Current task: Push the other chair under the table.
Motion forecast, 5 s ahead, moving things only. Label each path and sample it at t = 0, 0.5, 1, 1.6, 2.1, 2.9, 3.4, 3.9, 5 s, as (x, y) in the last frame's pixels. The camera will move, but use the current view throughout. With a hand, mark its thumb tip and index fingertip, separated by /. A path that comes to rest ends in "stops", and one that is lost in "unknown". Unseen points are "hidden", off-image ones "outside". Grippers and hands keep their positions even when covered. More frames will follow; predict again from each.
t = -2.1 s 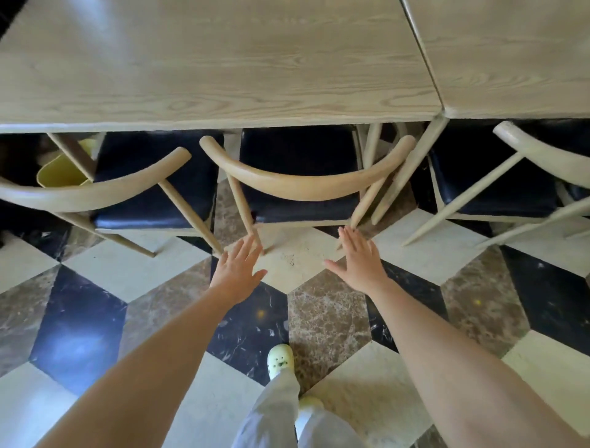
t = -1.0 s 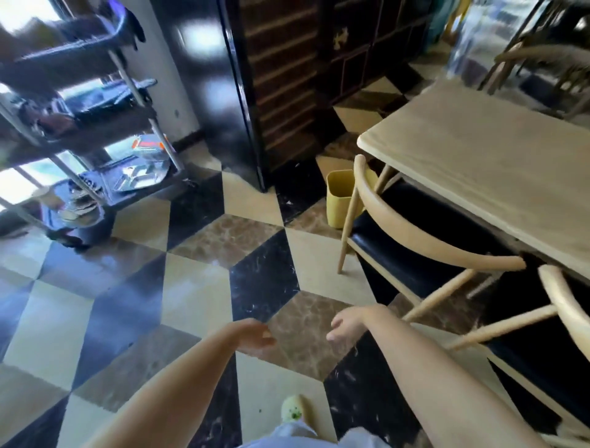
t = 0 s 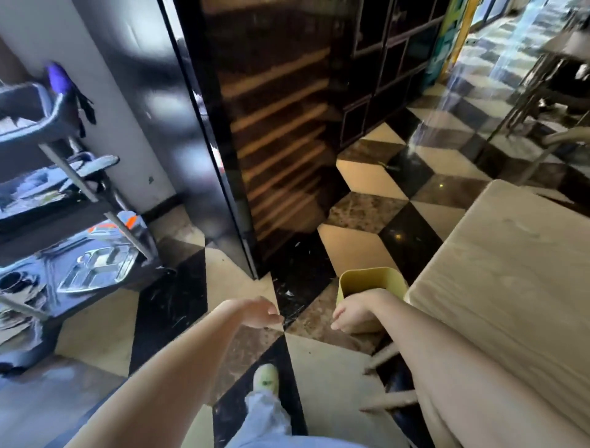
wooden chair with black seat: (564, 171) (564, 171) (564, 171) (564, 171) (564, 171) (564, 171) (564, 171) outside outside
left hand: (283, 317)/(275, 315) (311, 205)/(305, 209) (350, 173)/(345, 178) (398, 145)/(393, 151) (439, 125)/(433, 130) (513, 102)/(505, 109) outside outside outside
right hand: (330, 325)/(334, 317) (339, 216)/(345, 221) (378, 182)/(383, 191) (419, 150)/(421, 160) (452, 127)/(454, 138) (527, 100)/(524, 110) outside outside outside

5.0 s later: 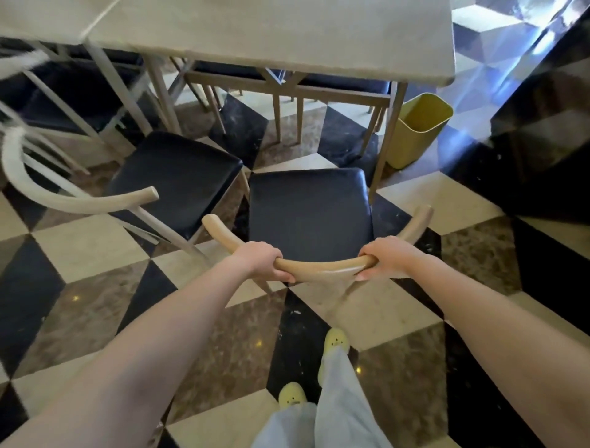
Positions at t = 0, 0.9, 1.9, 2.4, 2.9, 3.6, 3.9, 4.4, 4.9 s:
wooden chair with black seat: (311, 224) (325, 185) (326, 147) (323, 145) (324, 147) (326, 140) stops
left hand: (293, 276)/(280, 269) (317, 201)/(303, 194) (300, 115)/(290, 114) (295, 114)/(288, 112) (291, 118)/(289, 115) (294, 118)/(295, 102) (284, 144)/(281, 120) (212, 257)/(219, 249) (51, 288)/(66, 287)
right hand: (355, 275)/(358, 263) (378, 206)/(382, 204) (351, 126)/(355, 126) (346, 122)/(352, 122) (343, 125)/(352, 126) (345, 123)/(359, 109) (338, 154)/(359, 138) (255, 272)/(272, 259) (105, 298)/(127, 293)

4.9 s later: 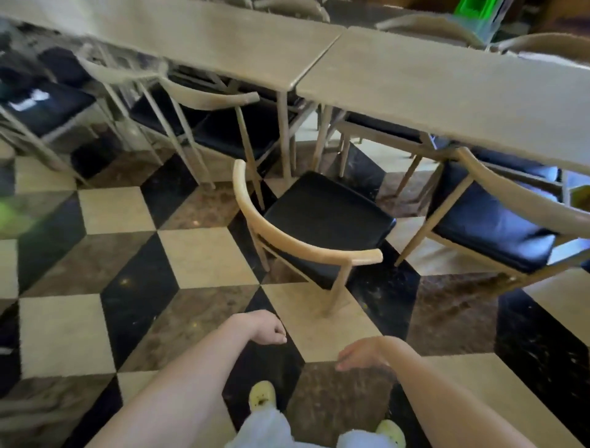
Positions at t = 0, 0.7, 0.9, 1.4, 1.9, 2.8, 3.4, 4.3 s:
wooden chair with black seat: (320, 229) (322, 233) (322, 233) (321, 236) (321, 236) (354, 202) (358, 189) (361, 186)
left hand: (285, 337)/(282, 333) (259, 228)/(267, 214) (265, 230)/(272, 223) (251, 220)/(257, 217) (251, 220)/(254, 212) (321, 176)/(316, 170) (329, 155)/(325, 152) (338, 146)/(333, 144)
right hand: (340, 365)/(342, 358) (281, 233)/(286, 235) (273, 239)/(279, 237) (289, 245)/(300, 239) (290, 245)/(309, 250) (361, 203)/(371, 204) (369, 174)/(379, 175) (380, 160)/(390, 162)

